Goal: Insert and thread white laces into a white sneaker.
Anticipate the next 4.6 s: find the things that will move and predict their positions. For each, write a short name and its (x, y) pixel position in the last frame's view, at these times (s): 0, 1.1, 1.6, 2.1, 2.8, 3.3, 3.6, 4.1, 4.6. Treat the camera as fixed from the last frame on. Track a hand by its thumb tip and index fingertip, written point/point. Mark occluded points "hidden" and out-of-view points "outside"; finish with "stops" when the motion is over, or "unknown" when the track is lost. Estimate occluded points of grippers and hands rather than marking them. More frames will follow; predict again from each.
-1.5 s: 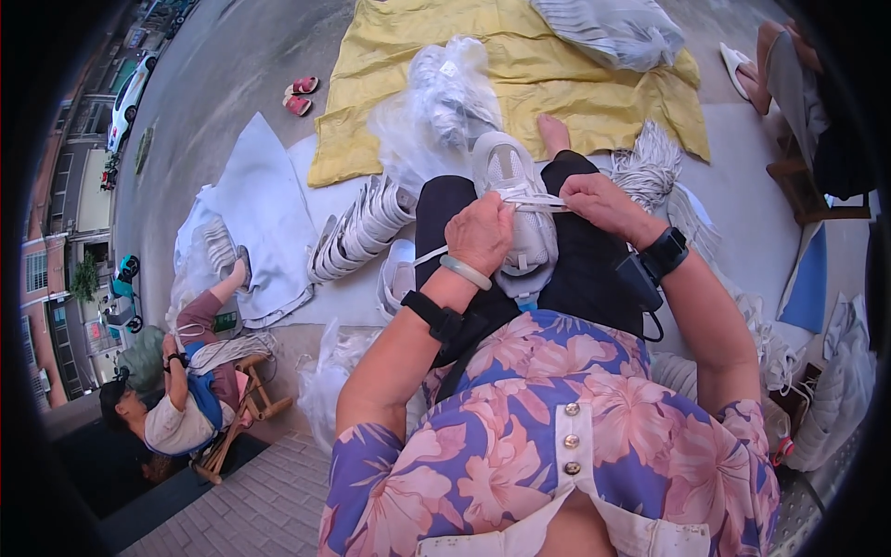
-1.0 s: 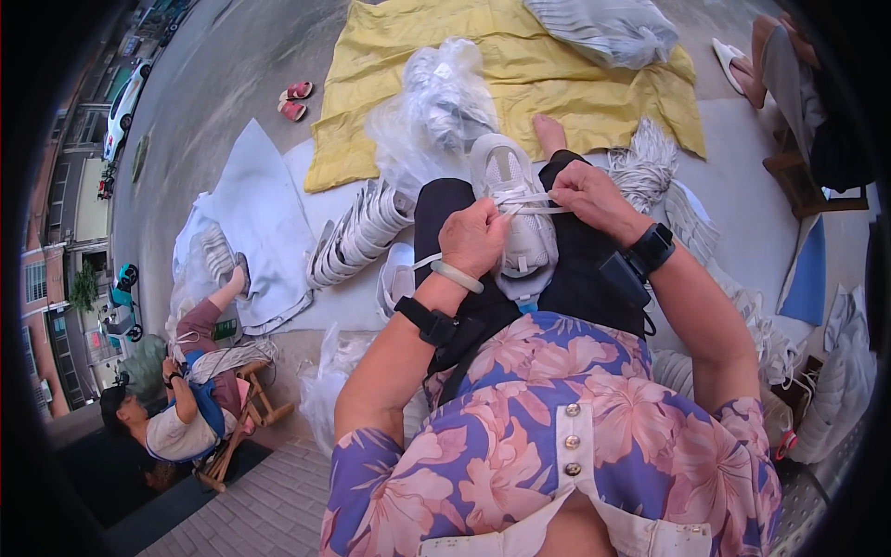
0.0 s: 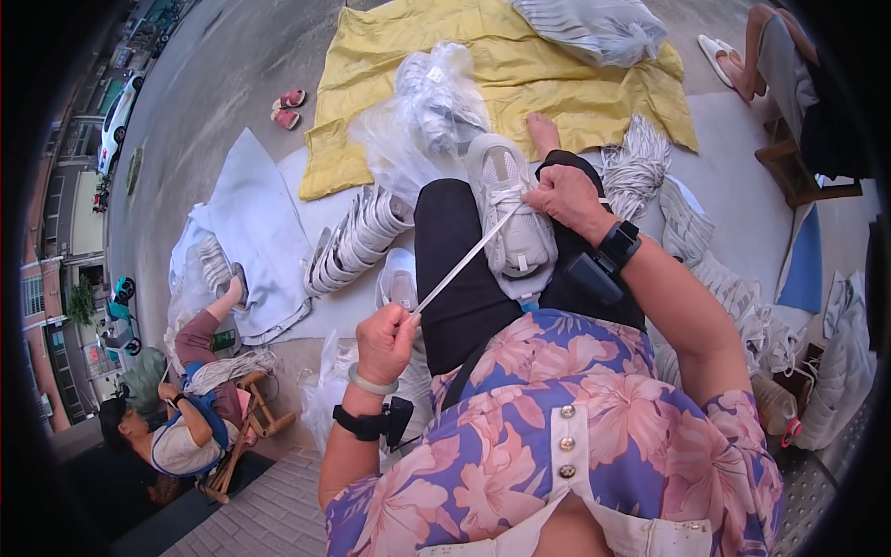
left hand: (415, 318)/(404, 329) (333, 336)/(331, 330) (295, 349)/(294, 351) (241, 387)/(250, 394) (487, 192)/(491, 205) (483, 208)/(489, 213) (485, 208)/(489, 216) (485, 210)/(483, 208) (484, 198)/(483, 196)
right hand: (531, 198)/(547, 199) (585, 211)/(584, 208) (678, 217)/(675, 212) (806, 204)/(807, 203) (543, 193)/(535, 192) (553, 186)/(552, 187) (547, 192)/(549, 191) (546, 202)/(562, 201) (552, 216)/(557, 210)

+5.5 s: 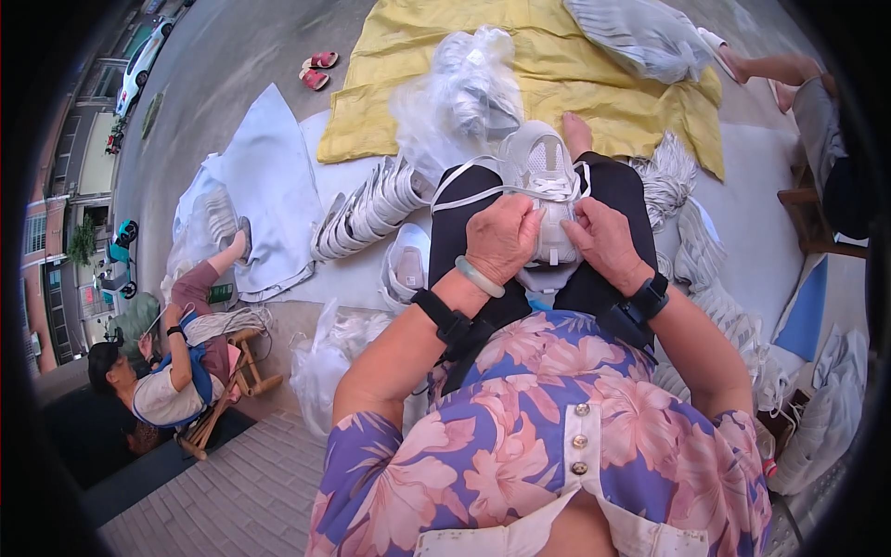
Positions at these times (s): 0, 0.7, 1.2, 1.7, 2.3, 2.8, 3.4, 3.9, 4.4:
left hand: (538, 215)/(527, 207) (488, 150)/(484, 150) (518, 191)/(517, 186) (539, 209)/(546, 230) (517, 196)/(513, 206) (526, 194)/(517, 199) (537, 235)/(526, 196) (518, 213)/(528, 188) (530, 224)/(532, 203)
right hand: (567, 223)/(580, 219) (576, 221)/(585, 214) (555, 180)/(543, 191) (556, 223)/(558, 232) (592, 210)/(590, 215) (594, 218)/(593, 223) (550, 213)/(548, 207) (539, 208)/(541, 205) (733, 316)/(736, 318)

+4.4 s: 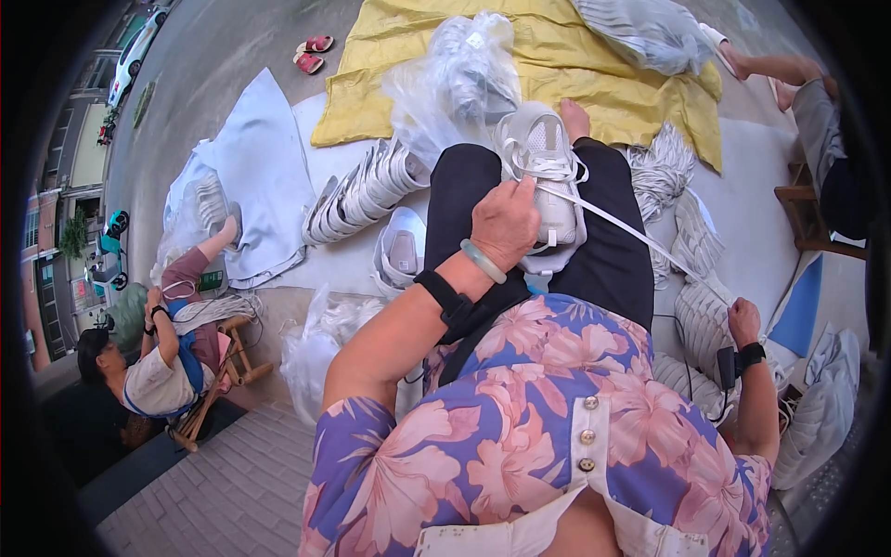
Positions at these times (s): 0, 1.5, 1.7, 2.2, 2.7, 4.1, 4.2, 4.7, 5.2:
left hand: (528, 206)/(530, 185) (529, 205)/(511, 187) (520, 207)/(501, 195) (515, 199)/(496, 197) (525, 210)/(502, 207) (545, 184)/(536, 188) (469, 205)/(462, 210) (370, 254)/(364, 239) (493, 208)/(486, 210)
right hand: (729, 305)/(732, 307) (667, 266)/(667, 252) (597, 209)/(602, 197) (563, 177)/(571, 199) (586, 192)/(592, 190) (574, 201)/(561, 169) (580, 201)/(569, 174) (568, 206)/(567, 180) (563, 206)/(574, 182)

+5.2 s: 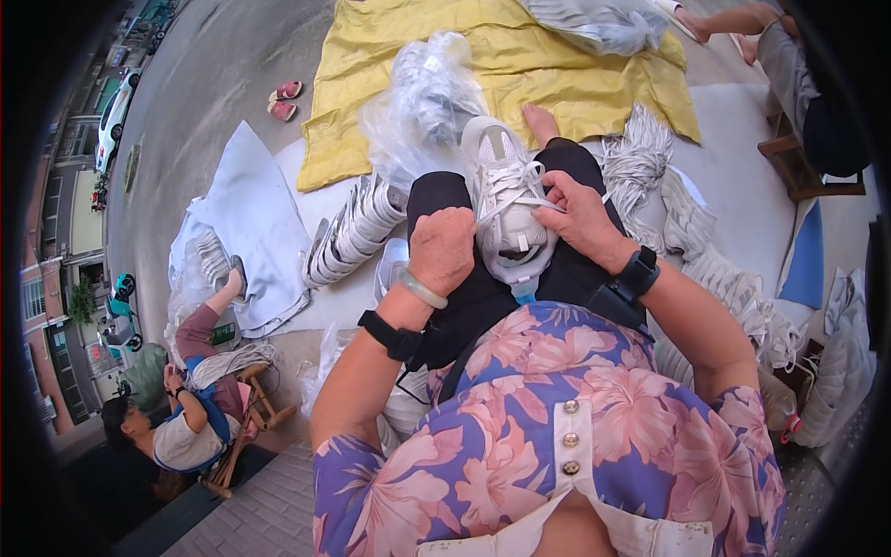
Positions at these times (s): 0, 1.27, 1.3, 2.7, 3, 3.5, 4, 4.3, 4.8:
left hand: (469, 228)/(463, 231) (276, 313)/(274, 320) (274, 315)/(272, 322) (458, 186)/(465, 200) (466, 190)/(467, 206) (474, 196)/(464, 206) (470, 188)/(469, 193) (476, 188)/(471, 193) (479, 189)/(472, 191)
right hand: (537, 214)/(545, 187) (775, 203)/(777, 197) (781, 206)/(783, 202) (549, 167)/(549, 171) (546, 170)/(548, 172) (543, 180)/(545, 178) (542, 186)/(544, 180) (534, 179)/(533, 168) (548, 193)/(561, 187)

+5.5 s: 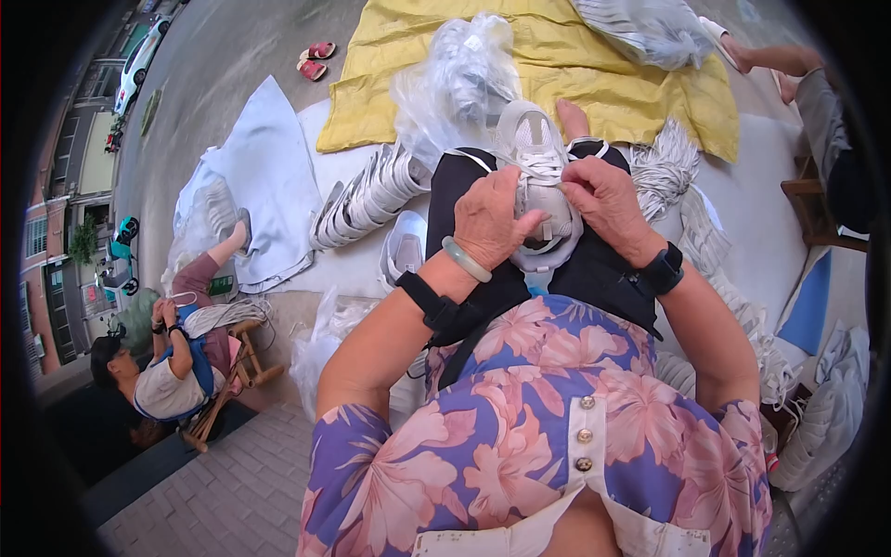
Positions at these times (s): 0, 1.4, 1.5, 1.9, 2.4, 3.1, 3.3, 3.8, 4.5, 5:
white shoelace: (540, 168) (547, 170) (548, 168) (544, 170) (543, 167) (549, 168) (548, 168) (547, 167) (557, 180) (557, 174)
left hand: (536, 208)/(511, 179) (630, 235)/(628, 226) (627, 239)/(622, 236) (533, 206)/(533, 198) (521, 207)/(517, 201) (528, 204)/(530, 200) (530, 199)/(532, 194) (532, 194)/(534, 187) (534, 176)/(532, 167) (531, 172)/(535, 161)
right hand: (566, 186)/(570, 182) (656, 244)/(664, 242) (652, 246)/(660, 245) (585, 224)/(592, 211) (558, 214)/(568, 186) (561, 214)/(571, 190) (562, 207)/(569, 189) (560, 195)/(556, 186) (637, 199)/(641, 199) (579, 195)/(579, 186)

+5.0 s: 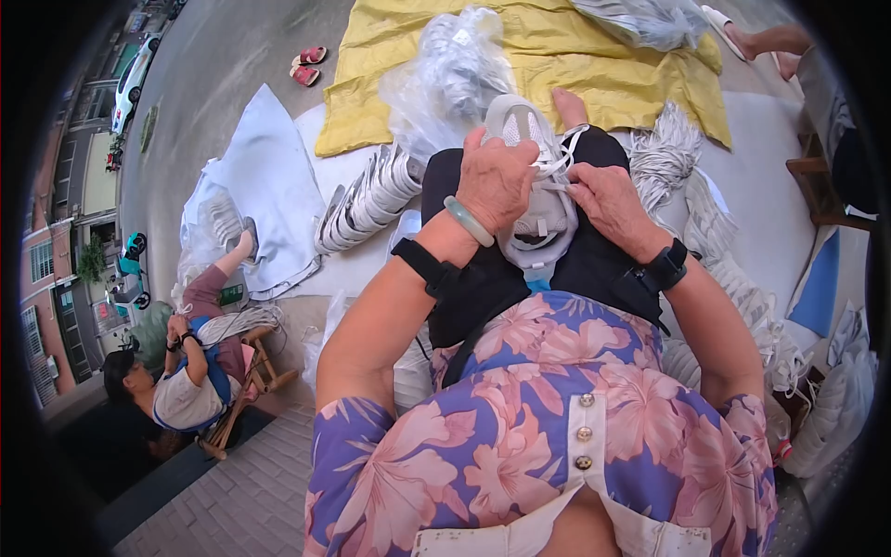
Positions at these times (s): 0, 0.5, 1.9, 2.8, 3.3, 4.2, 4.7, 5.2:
white shoelace: (550, 168) (532, 171) (527, 159) (544, 165) (535, 166) (539, 173) (540, 168) (543, 176)
left hand: (522, 168)/(526, 157) (454, 149)/(458, 139) (545, 187)/(546, 177) (545, 185)/(542, 185) (335, 289)/(334, 292) (514, 200)/(502, 199) (517, 206)/(509, 206) (452, 305)/(442, 309)
right hand: (573, 189)/(573, 180) (699, 213)/(701, 213) (563, 202)/(565, 182) (575, 195)/(567, 168) (576, 190)/(576, 165) (580, 152)/(577, 132) (585, 151)/(572, 159) (571, 164)/(564, 174)

